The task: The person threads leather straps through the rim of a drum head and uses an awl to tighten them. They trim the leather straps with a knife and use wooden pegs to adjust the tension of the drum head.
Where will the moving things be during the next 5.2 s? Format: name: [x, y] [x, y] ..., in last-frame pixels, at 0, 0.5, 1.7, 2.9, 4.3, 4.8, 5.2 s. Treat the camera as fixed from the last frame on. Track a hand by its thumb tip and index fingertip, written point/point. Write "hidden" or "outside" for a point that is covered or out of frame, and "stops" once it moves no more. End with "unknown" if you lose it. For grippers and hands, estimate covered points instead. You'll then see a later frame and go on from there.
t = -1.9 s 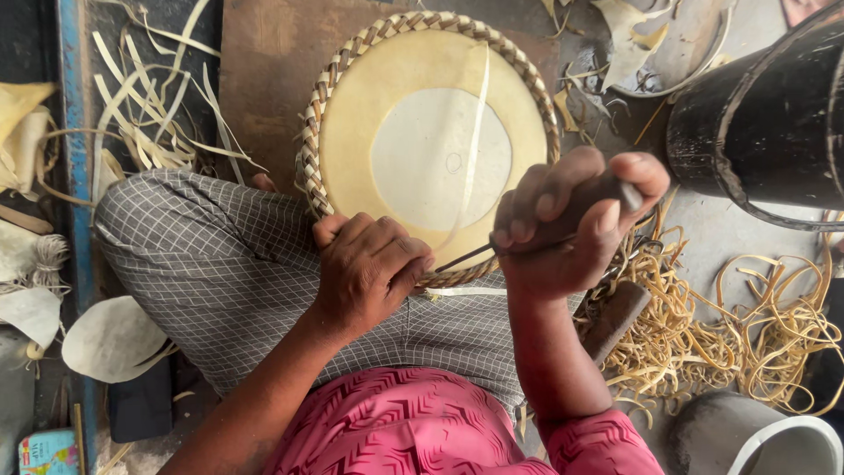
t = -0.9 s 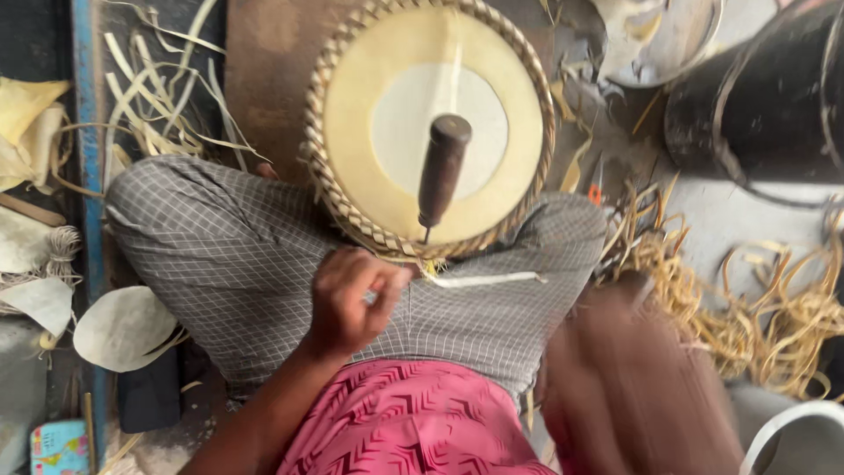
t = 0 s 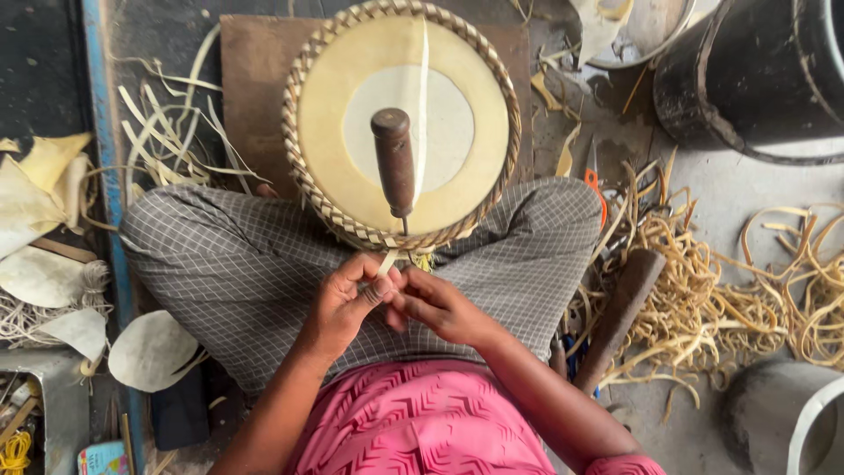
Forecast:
wooden-handled awl: [394, 168] [394, 168] [391, 168] [425, 170] [446, 314] [455, 305] [500, 199]
pale leather lacing strap: [388, 264] [386, 317] [400, 316] [388, 283] [503, 134] [413, 140] [413, 140]
left hand: [387, 285]/[391, 288] [364, 288]/[391, 288] [391, 264]/[395, 256] [404, 252]/[367, 240] [424, 258]/[410, 242] [425, 254]/[423, 227] [424, 258]/[425, 224]
right hand: [398, 305]/[392, 305] [454, 298]/[452, 292] [361, 149]/[364, 87] [425, 141]/[428, 100] [567, 104]/[576, 110] [452, 325]/[452, 315] [543, 208]/[577, 141]

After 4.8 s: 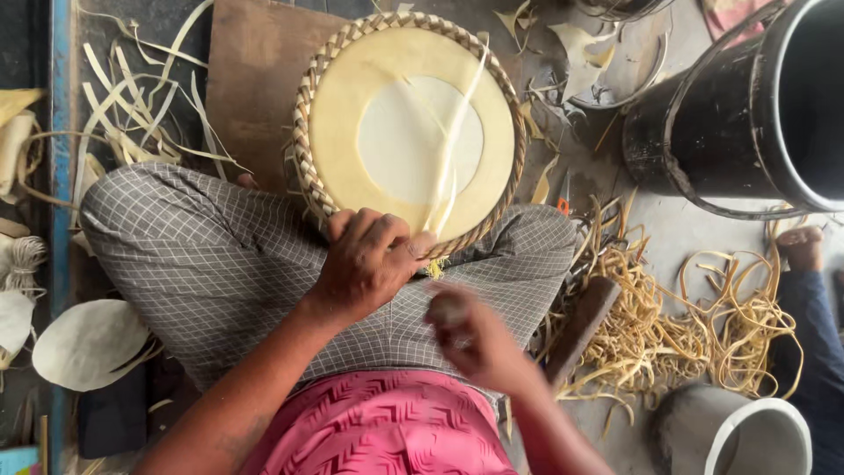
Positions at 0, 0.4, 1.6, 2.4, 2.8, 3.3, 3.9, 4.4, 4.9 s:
drum with braided rim and cream head: [409, 136] [407, 137] [411, 142] [418, 151] [418, 151] [418, 151] [411, 145] [412, 148] [418, 151]
wooden-handled awl: [451, 323] [532, 231] [454, 330] [438, 349] stops
pale leather lacing strap: [448, 165] [448, 165] [448, 165] [485, 324] [481, 266] [439, 214] [434, 204] [447, 212] [454, 214]
left hand: [425, 267]/[429, 241] [424, 271]/[433, 239] [425, 272]/[428, 246] [462, 280]/[470, 267] [440, 250]/[433, 228] [423, 258]/[407, 266] [411, 241]/[399, 240] [424, 252]/[410, 251] [408, 257]/[409, 251]
right hand: [443, 341]/[445, 332] [572, 245]/[608, 184] [473, 331]/[447, 298] [492, 268]/[453, 278] [466, 326]/[459, 316] [457, 298]/[453, 297] [427, 326]/[411, 309] [465, 357]/[473, 327] [431, 289]/[435, 272]

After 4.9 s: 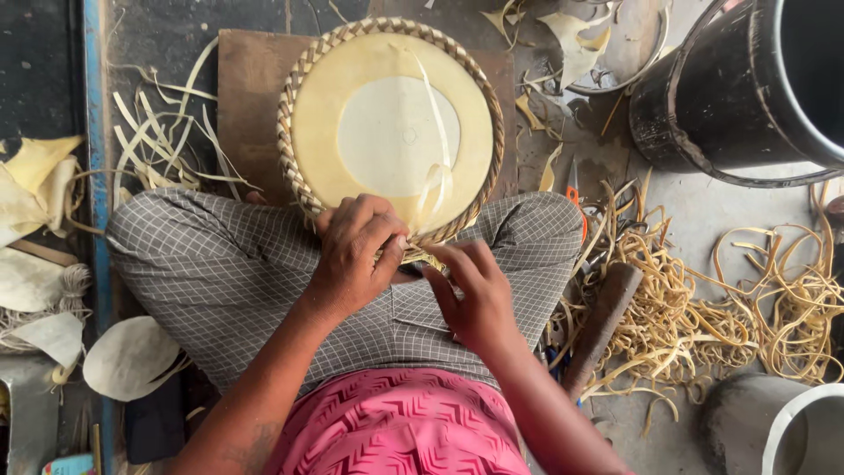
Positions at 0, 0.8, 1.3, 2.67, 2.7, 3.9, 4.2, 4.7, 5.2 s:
drum with braided rim and cream head: [390, 135] [393, 124] [394, 129] [367, 111] [367, 112] [393, 157] [376, 146] [376, 146] [385, 140]
wooden-handled awl: [442, 330] [442, 330] [464, 327] [474, 279] [469, 282] [424, 345] [424, 345] [424, 345] [416, 314]
pale leather lacing strap: [439, 125] [439, 125] [439, 125] [439, 125] [439, 125] [462, 282] [456, 252] [410, 231] [409, 219]
pale leather lacing strap: [433, 191] [432, 278] [408, 312] stops
left hand: [401, 242]/[402, 235] [409, 258]/[409, 221] [400, 258]/[397, 236] [409, 250]/[402, 233] [409, 251]/[401, 234] [417, 215]/[422, 208] [440, 287]/[430, 270] [396, 246]/[388, 251] [387, 227]/[369, 232]
right hand: [429, 271]/[431, 253] [427, 276]/[419, 286] [475, 350]/[472, 321] [496, 327]/[469, 291] [489, 324]/[466, 291] [483, 318]/[470, 316] [469, 295]/[474, 287] [461, 303]/[468, 285] [407, 323]/[404, 292]

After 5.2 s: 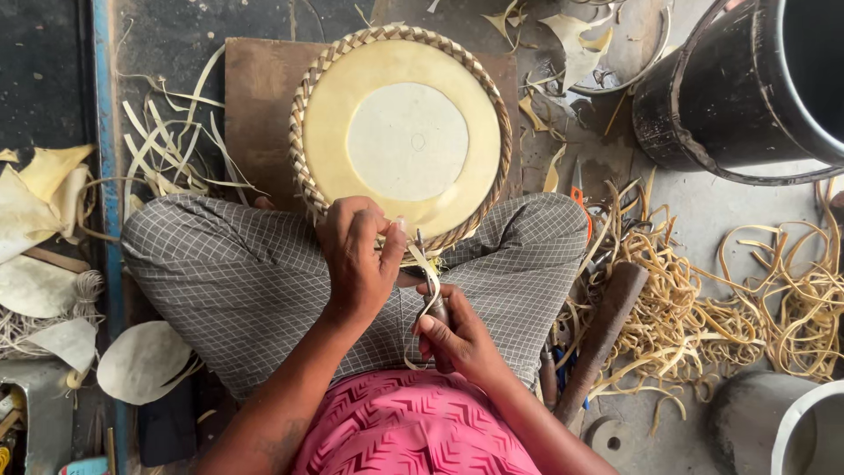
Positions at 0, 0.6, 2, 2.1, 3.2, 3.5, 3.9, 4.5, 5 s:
drum with braided rim and cream head: [400, 140] [396, 140] [399, 132] [399, 132] [400, 133] [397, 133] [398, 134] [404, 134] [396, 119]
wooden-handled awl: [434, 310] [439, 330] [431, 309] [431, 309] [433, 310] [433, 317] [546, 347] [505, 325] [502, 331]
pale leather lacing strap: [425, 215] [442, 228] [441, 206] [446, 205] [447, 203] [423, 208] [438, 236] [495, 292] [458, 269]
left hand: [403, 226]/[386, 231] [438, 269]/[432, 278] [405, 233]/[396, 230] [406, 235]/[395, 230] [410, 233]/[400, 233] [415, 232]/[405, 229] [421, 241]/[410, 232] [416, 239]/[411, 224] [414, 229]/[409, 217]
right hand: [425, 320]/[421, 291] [454, 284]/[460, 280] [420, 336]/[432, 320] [420, 335]/[431, 321] [420, 336]/[431, 318] [420, 340]/[427, 309] [525, 367]/[525, 339] [544, 325]/[531, 337] [504, 355]/[508, 324]

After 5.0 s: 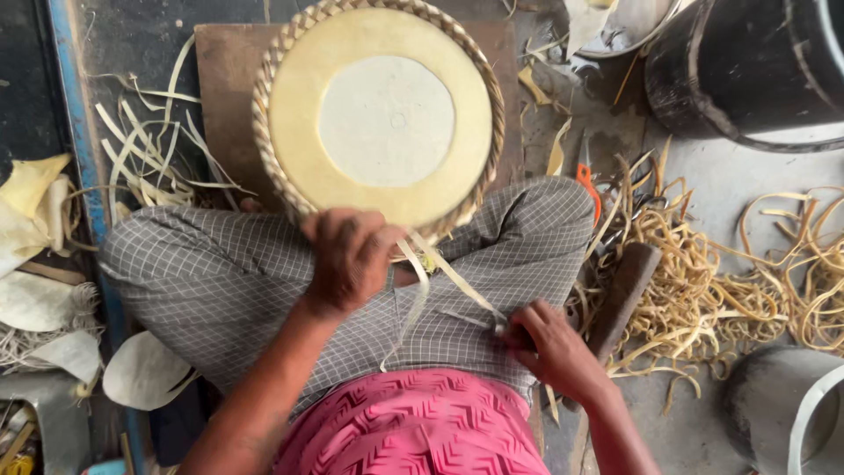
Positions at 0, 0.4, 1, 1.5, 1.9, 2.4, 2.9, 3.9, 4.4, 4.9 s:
drum with braided rim and cream head: [378, 121] [372, 97] [367, 98] [366, 96] [383, 113] [394, 139] [388, 133] [375, 133] [380, 126] [393, 122]
wooden-handled awl: [508, 332] [492, 270] [466, 209] [449, 200] [431, 262] [427, 281] [427, 281] [427, 281] [427, 281] [438, 267]
pale leather lacing strap: [455, 278] [371, 22] [357, 35] [375, 26] [372, 152] stops
pale leather lacing strap: [418, 301] [362, 12] [331, 6] [351, 20] [374, 89] [482, 324] [411, 271] [380, 211] [395, 214] [413, 203]
left hand: [407, 236]/[401, 225] [389, 78]/[355, 101] [404, 81]/[369, 100] [406, 92]/[379, 109] [415, 192]/[413, 186] [420, 240]/[416, 234] [451, 292]/[431, 256] [409, 236]/[397, 230] [417, 233]/[402, 230] [443, 215]/[430, 207]
right hand: [511, 356]/[515, 324] [500, 301]/[505, 253] [469, 240]/[480, 196] [444, 232]/[468, 187] [451, 269]/[449, 244] [524, 346]/[508, 336] [445, 289]/[441, 271] [459, 267]/[472, 244] [449, 267]/[454, 253] [426, 273]/[443, 244]

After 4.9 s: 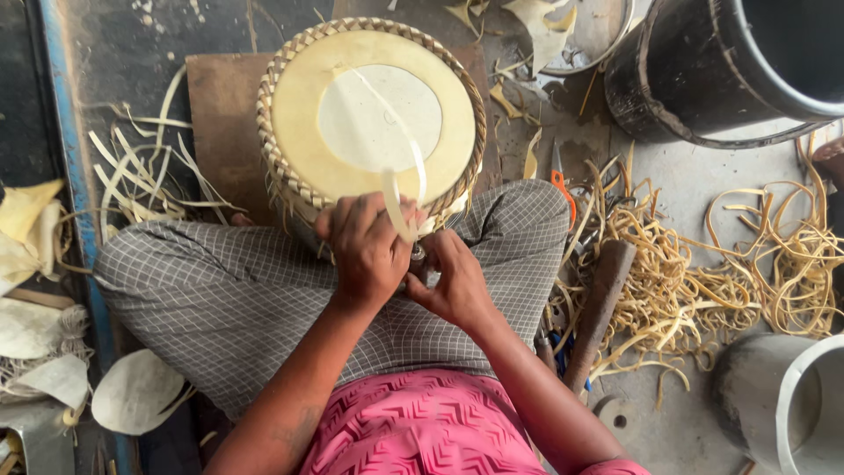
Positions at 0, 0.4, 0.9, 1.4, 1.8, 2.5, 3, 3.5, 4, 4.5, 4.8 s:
drum with braided rim and cream head: [371, 135] [368, 138] [384, 135] [368, 138] [364, 142] [367, 126] [349, 122] [366, 112] [357, 107] stops
wooden-handled awl: [422, 264] [429, 265] [476, 297] hidden hidden [491, 292] [481, 308] [480, 212] [460, 198] [452, 200] [426, 208]
pale leather lacing strap: [402, 129] [373, 97] [423, 115] [464, 242] [464, 242] [448, 243] [437, 254] [413, 206] stops
pale leather lacing strap: [394, 205] [387, 110] [416, 124] [393, 211] [431, 269] [428, 253] [452, 255] [357, 25] [364, 57] [368, 35] [368, 35]
left hand: [422, 214]/[410, 208] [406, 162]/[395, 164] [434, 168]/[439, 176] [410, 234]/[417, 216] [403, 240]/[397, 231] [402, 243]/[401, 234] [403, 202]/[388, 198] [394, 89]/[371, 112] [392, 96]/[372, 116] [421, 141]/[370, 121] [413, 146]/[369, 137]
right hand: [412, 276]/[426, 247] [431, 269]/[409, 221] [471, 331]/[485, 287] [458, 342]/[452, 321] [453, 309]/[468, 311] [409, 272]/[420, 268] [477, 333]/[471, 297] [466, 243]/[478, 198] [450, 239]/[461, 196] [436, 233]/[448, 191] [414, 236]/[428, 184]

